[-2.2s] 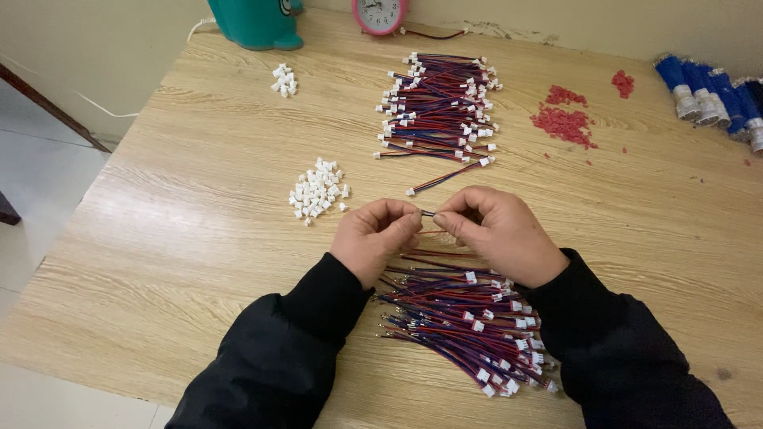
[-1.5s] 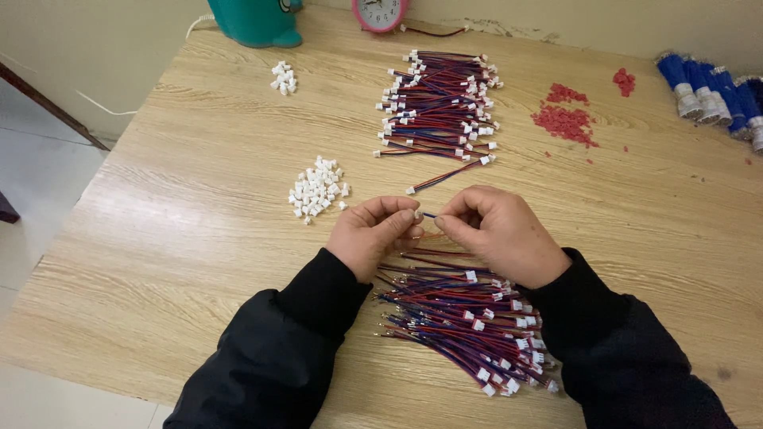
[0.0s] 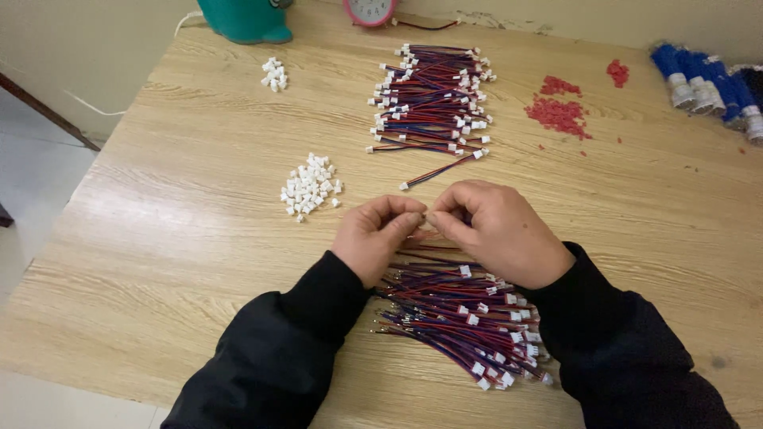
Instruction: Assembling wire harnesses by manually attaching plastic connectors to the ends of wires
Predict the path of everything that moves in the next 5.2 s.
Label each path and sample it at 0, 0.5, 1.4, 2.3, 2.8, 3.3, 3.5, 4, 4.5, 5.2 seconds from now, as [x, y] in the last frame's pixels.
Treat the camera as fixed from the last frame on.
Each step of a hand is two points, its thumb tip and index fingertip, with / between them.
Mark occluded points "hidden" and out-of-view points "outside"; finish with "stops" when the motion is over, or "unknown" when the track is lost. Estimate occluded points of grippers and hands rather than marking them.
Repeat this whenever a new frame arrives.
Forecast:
red and blue wire harness: [441, 223] [439, 219] [436, 211] [439, 208] [438, 210] [438, 213] [432, 185] [454, 235] [459, 222] [430, 214]
left hand: [419, 215]/[423, 207] [414, 211]/[416, 202] [401, 205]/[408, 197] [402, 206]/[409, 199] [404, 208]/[410, 200] [406, 208]/[413, 202] [392, 187]/[394, 180] [428, 222]/[429, 190] [417, 223]/[423, 218] [414, 221]/[418, 211]
right hand: [434, 220]/[436, 219] [427, 209]/[426, 215] [420, 214]/[418, 214] [431, 214]/[433, 215] [430, 213]/[432, 215] [424, 213]/[428, 214] [448, 194]/[444, 187] [481, 239]/[486, 234] [502, 229]/[498, 219] [433, 215]/[433, 219]

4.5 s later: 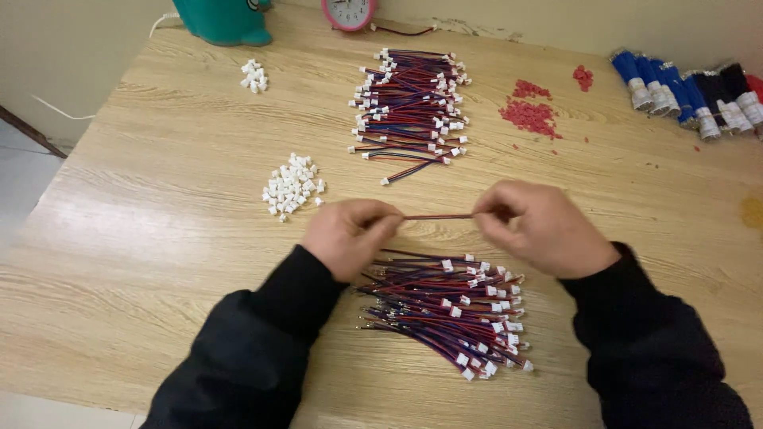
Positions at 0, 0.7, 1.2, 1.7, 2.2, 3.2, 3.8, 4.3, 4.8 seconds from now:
red and blue wire harness: [439, 217] [410, 210] [409, 204] [408, 203] [404, 197] [396, 221] [412, 226] [411, 229] [411, 217]
left hand: [398, 219]/[404, 214] [395, 217]/[398, 208] [393, 205]/[396, 200] [394, 201]/[393, 196] [389, 196]/[391, 196] [384, 216]/[386, 215] [303, 202]/[300, 189] [330, 201]/[327, 192] [386, 207]/[389, 197]
right hand: [480, 222]/[476, 213] [413, 210]/[413, 214] [414, 199]/[412, 206] [409, 200]/[407, 205] [408, 195]/[407, 197] [398, 214]/[396, 215] [408, 219]/[407, 221] [405, 224]/[403, 224] [411, 216]/[411, 219]

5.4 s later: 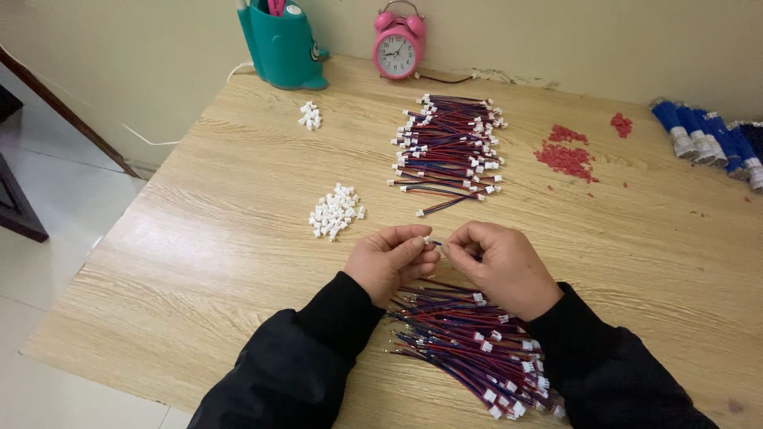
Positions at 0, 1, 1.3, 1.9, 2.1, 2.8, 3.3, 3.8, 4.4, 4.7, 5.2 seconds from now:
left hand: [422, 242]/[427, 230] [426, 247]/[430, 238] stops

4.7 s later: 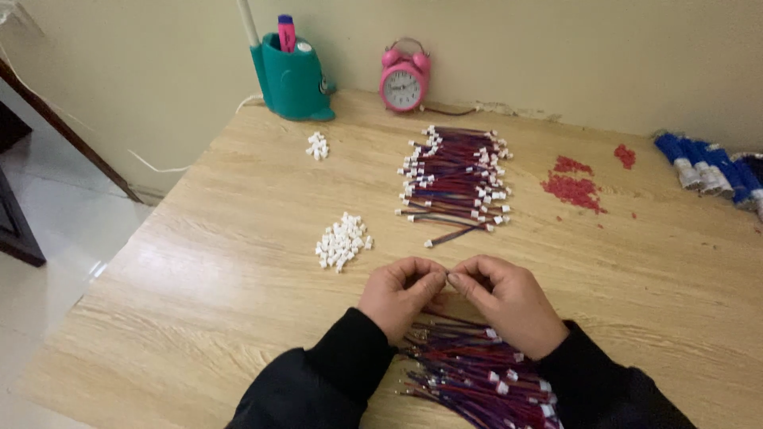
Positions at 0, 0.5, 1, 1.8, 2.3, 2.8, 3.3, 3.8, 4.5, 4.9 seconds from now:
left hand: [442, 275]/[443, 277] [443, 275]/[442, 271] [435, 271]/[440, 263] [433, 276]/[440, 266] [435, 279]/[442, 269] [435, 279]/[440, 271] [425, 265]/[430, 257] [423, 262]/[429, 256] [426, 266]/[431, 260] [427, 268]/[432, 261]
right hand: [452, 278]/[451, 283] [455, 277]/[453, 279] [459, 277]/[456, 280] [457, 280]/[457, 284] [454, 283]/[459, 287] [453, 281]/[451, 284] [446, 289]/[438, 283] [447, 295]/[446, 293] [454, 273]/[456, 273] [452, 274]/[458, 276]

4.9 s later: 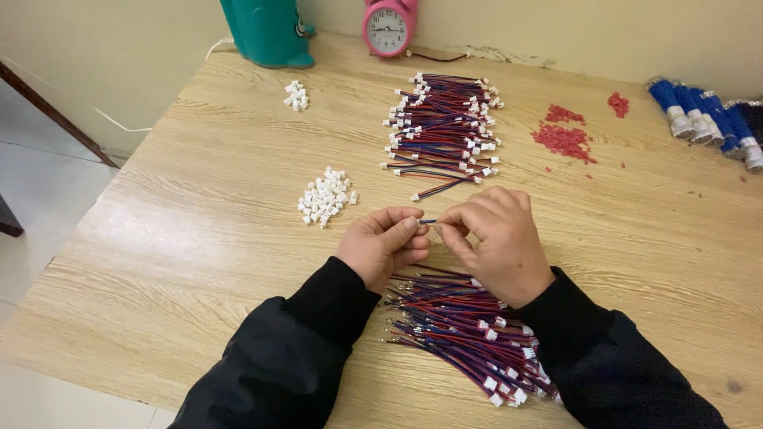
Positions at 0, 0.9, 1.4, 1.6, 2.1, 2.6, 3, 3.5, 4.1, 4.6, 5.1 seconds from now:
red and blue wire harness: [438, 224] [439, 224] [434, 227] [435, 224] [446, 234] [455, 242] [463, 249] [493, 227] [480, 214] [472, 193] [483, 193]
red and blue wire harness: hidden hidden [443, 281] [443, 281] [443, 281] [452, 281] [427, 267] stops
left hand: [414, 222]/[419, 215] [417, 223]/[421, 217] [418, 223]/[422, 217] [416, 220]/[418, 214] [429, 220]/[433, 203] [447, 263]/[450, 245] [447, 225]/[446, 210] [470, 232]/[471, 228] [488, 229]/[494, 200] [478, 208]/[480, 168] [472, 199]/[477, 191]
right hand: [438, 225]/[444, 226] [440, 222]/[446, 228] [433, 225]/[438, 230] [441, 227]/[443, 225] [482, 270]/[489, 255] [484, 273]/[488, 262] [496, 255]/[497, 255] [528, 223]/[521, 207] [494, 215]/[494, 195] [490, 192]/[486, 183] [487, 203]/[477, 169]

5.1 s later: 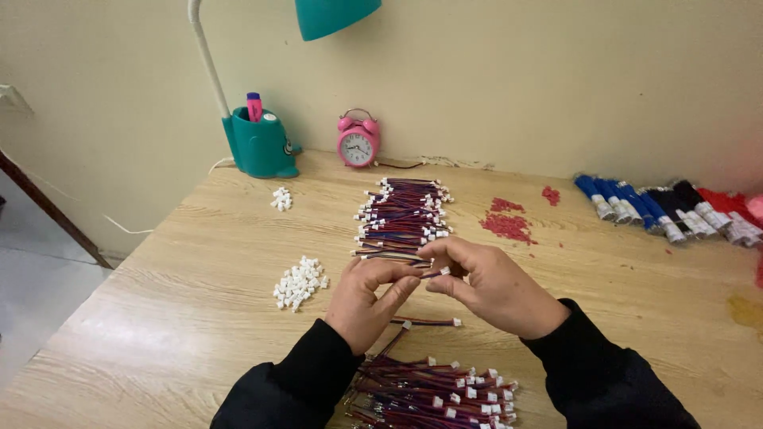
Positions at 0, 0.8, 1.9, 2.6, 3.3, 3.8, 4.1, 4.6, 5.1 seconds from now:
red and blue wire harness: [427, 273] [439, 259] [422, 265] [421, 264] [427, 272] [422, 279] stops
left hand: [418, 279]/[424, 272] [430, 268]/[435, 266] [413, 266]/[418, 262] [405, 260]/[402, 247] [330, 276]/[324, 274] [402, 272]/[403, 267] [399, 273]/[400, 263] [400, 272]/[403, 264] [401, 278]/[406, 268]
right hand: [430, 282]/[419, 253] [438, 274]/[432, 242] [427, 263]/[426, 273] [424, 264]/[422, 265] [425, 268]/[420, 270] [423, 275]/[419, 276] [421, 277]/[418, 279] stops

